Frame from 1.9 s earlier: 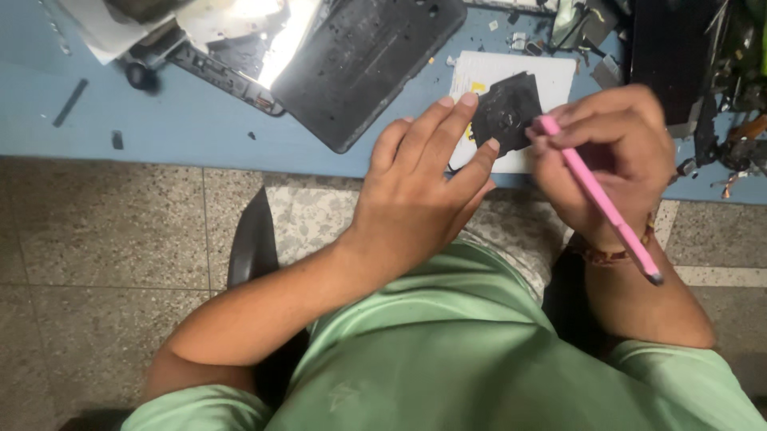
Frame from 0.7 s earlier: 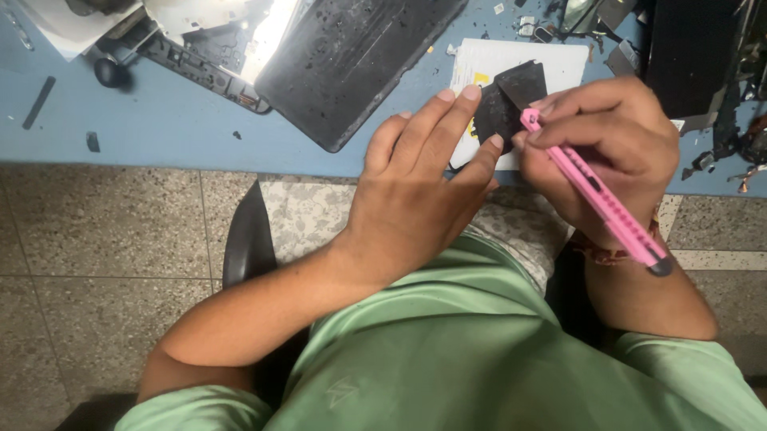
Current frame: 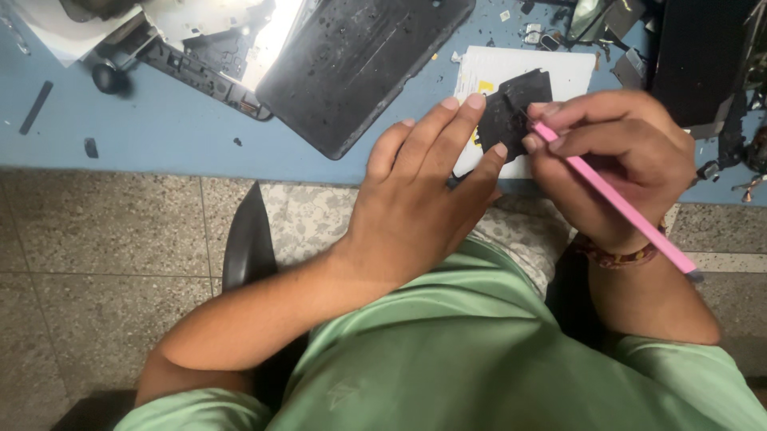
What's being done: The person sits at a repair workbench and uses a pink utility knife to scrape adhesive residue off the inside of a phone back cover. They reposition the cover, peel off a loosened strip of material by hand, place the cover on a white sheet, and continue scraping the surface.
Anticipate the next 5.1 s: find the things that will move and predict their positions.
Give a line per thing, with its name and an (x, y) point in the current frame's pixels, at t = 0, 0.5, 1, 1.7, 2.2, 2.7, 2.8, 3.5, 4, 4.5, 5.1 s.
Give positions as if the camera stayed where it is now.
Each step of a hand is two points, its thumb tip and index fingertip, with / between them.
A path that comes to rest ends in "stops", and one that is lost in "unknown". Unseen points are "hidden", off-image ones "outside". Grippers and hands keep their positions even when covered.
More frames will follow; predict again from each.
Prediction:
pink utility knife: (609, 195) (582, 203) (581, 201) (577, 200) (576, 201) (576, 203) (579, 200) (596, 199) (593, 196) stops
right hand: (527, 144)/(554, 145) (517, 143)/(540, 145) (515, 137)/(540, 143) (519, 133)/(542, 143) (517, 135)/(539, 144) (515, 140)/(540, 147) (520, 134)/(544, 143) (528, 125)/(553, 140) stops

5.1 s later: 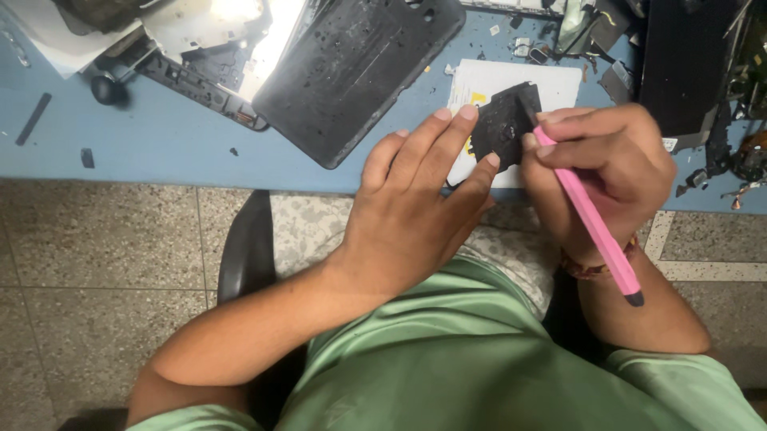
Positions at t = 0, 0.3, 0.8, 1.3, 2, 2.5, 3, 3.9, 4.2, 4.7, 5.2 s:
pink utility knife: (582, 208) (579, 211) (581, 211) (580, 214) (586, 208) (608, 226) (574, 222) (578, 205) (578, 196) (571, 201) (571, 201)
right hand: (524, 140)/(545, 151) (517, 147)/(540, 156) (513, 155)/(536, 159) (516, 155)/(541, 160) (528, 144)/(551, 154) (540, 164)/(572, 171) (512, 176)/(536, 172) (513, 171)/(530, 160) (515, 166)/(527, 156) stops

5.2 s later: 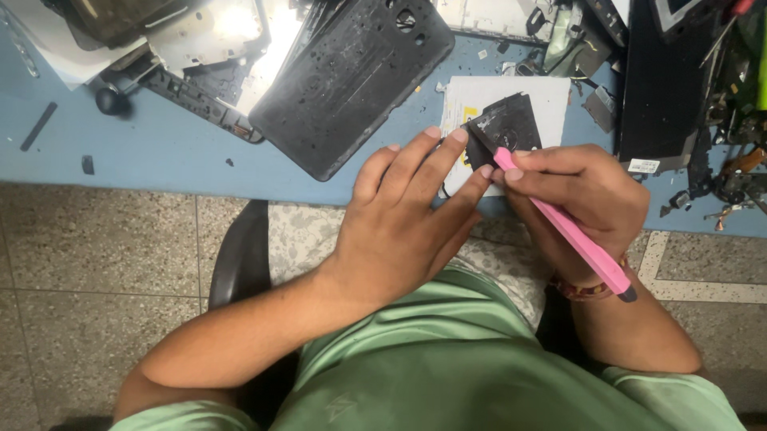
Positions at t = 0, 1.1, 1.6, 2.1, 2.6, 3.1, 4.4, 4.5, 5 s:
pink utility knife: (558, 218) (568, 220) (557, 221) (561, 218) (559, 219) (549, 218) (550, 216) (557, 218) (580, 214)
right hand: (500, 183)/(513, 173) (509, 187)/(521, 179) (502, 188)/(516, 179) (504, 184)/(515, 175) (503, 185)/(515, 176) (497, 180)/(507, 171) (496, 181)/(506, 171) (499, 180)/(511, 171) (522, 162)/(537, 158)

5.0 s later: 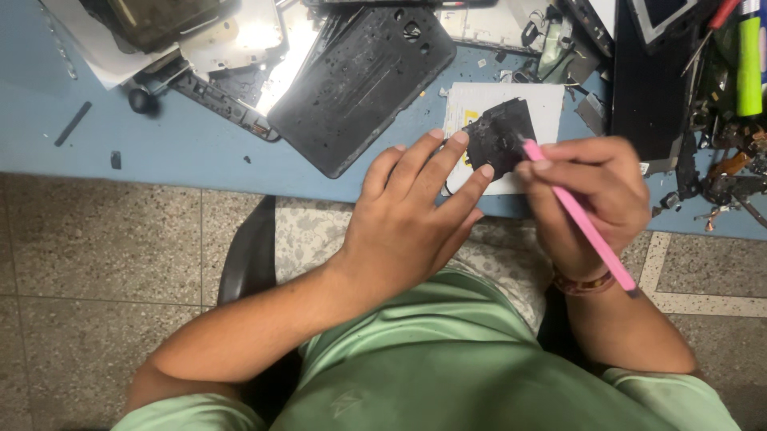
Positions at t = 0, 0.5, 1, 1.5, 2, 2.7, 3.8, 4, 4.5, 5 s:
pink utility knife: (575, 212) (524, 185) (522, 175) (528, 197) (516, 217) (514, 202) (596, 200) (605, 198) (597, 194) (604, 199)
right hand: (520, 164)/(535, 160) (485, 139)/(482, 114) (498, 105)/(504, 98) (498, 173)/(477, 140) (502, 190)/(480, 135) (506, 173)/(490, 102) (517, 170)/(540, 169) (519, 168)/(543, 169) stops

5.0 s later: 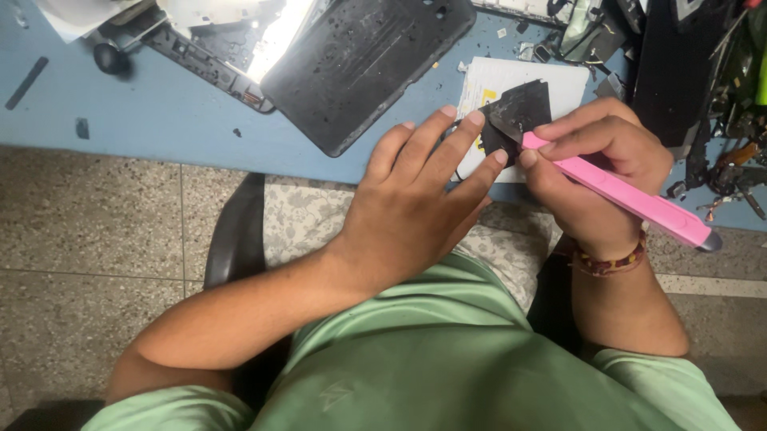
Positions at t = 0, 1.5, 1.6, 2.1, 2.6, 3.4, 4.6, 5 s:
pink utility knife: (611, 187) (594, 184) (604, 190) (600, 183) (594, 181) (593, 182) (602, 184) (599, 187)

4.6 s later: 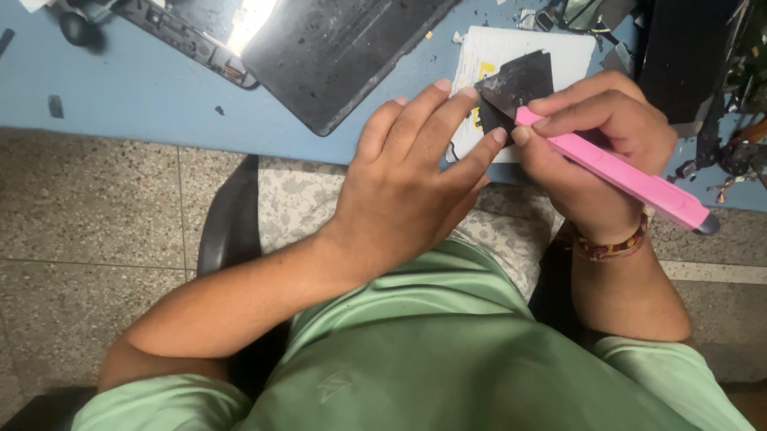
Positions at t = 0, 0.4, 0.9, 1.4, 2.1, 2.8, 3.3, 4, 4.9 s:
pink utility knife: (606, 165) (603, 167) (590, 162) (584, 167) (580, 162) (602, 171) (598, 167) (592, 172) (584, 172)

